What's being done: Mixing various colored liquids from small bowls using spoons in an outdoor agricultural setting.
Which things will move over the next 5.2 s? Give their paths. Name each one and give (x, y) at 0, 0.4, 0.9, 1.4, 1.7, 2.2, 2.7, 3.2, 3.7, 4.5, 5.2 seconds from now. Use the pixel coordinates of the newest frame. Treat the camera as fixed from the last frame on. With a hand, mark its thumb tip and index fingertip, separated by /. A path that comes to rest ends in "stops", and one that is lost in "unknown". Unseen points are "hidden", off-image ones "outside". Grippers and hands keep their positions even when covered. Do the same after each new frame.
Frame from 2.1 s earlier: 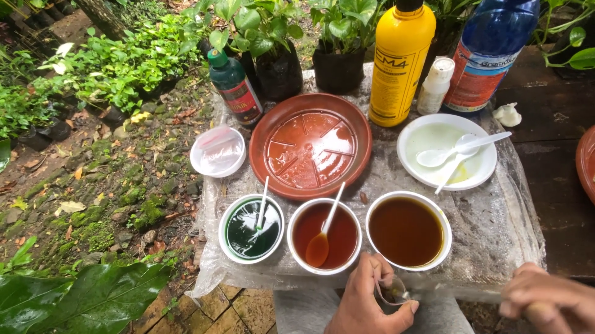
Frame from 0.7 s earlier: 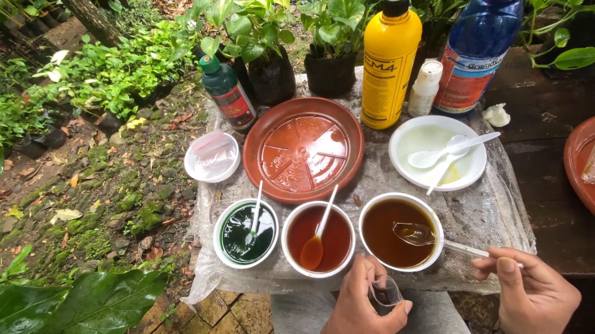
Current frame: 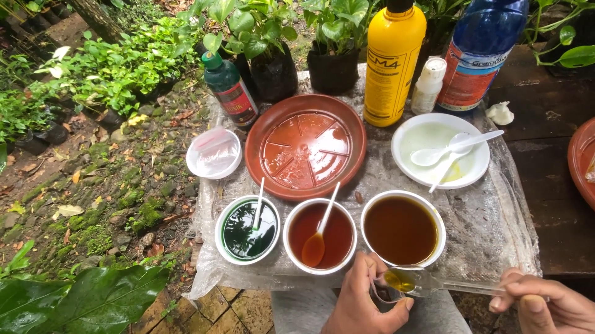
clear plastic spoon: (441, 284) (434, 292) (436, 290) (436, 230) (434, 230) (446, 251) (438, 287) (443, 299) (433, 308) (442, 226) (450, 253)
right hand: (528, 301)/(510, 287) (506, 302)/(486, 299) (493, 312)/(469, 313) (474, 247)/(471, 241) (481, 244)/(476, 238) (522, 265)/(510, 259) (524, 301)/(501, 292) (490, 313)/(467, 308) (466, 330)/(471, 327) (477, 243)/(478, 234) (537, 268)/(518, 258)

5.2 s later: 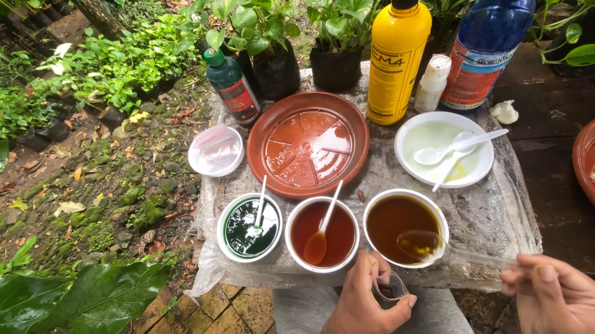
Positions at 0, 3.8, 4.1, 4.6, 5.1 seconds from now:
clear plastic spoon: (452, 252) (444, 223) (439, 225) (437, 229) (437, 230)
small clear plastic pouch: (390, 289) hidden hidden (379, 284) (378, 288)
left hand: (412, 300)/(378, 282) (378, 268)/(371, 285) (372, 270)/(369, 284) (407, 288)/(369, 284) (407, 287)/(369, 280)
right hand: (540, 268)/(521, 258) (495, 238)/(482, 231) (485, 239)/(477, 230) (486, 235)/(478, 230) (493, 243)/(485, 232)

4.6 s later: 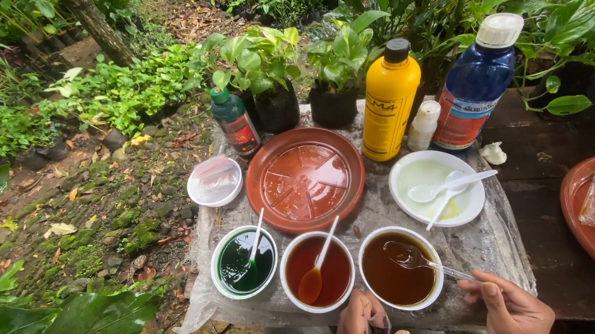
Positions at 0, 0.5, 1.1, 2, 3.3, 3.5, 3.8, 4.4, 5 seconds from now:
clear plastic spoon: (435, 266) (435, 268) (433, 321) outside (422, 260) stops
left hand: (406, 331)/(367, 325) (406, 329)/(367, 320) (403, 332)/(365, 320) outside/(373, 325) (361, 301)/(365, 327) unknown
right hand: (484, 276)/(476, 269) (491, 283)/(483, 272) outside/(492, 323) outside (472, 266)/(463, 259) (465, 268)/(455, 261) unknown

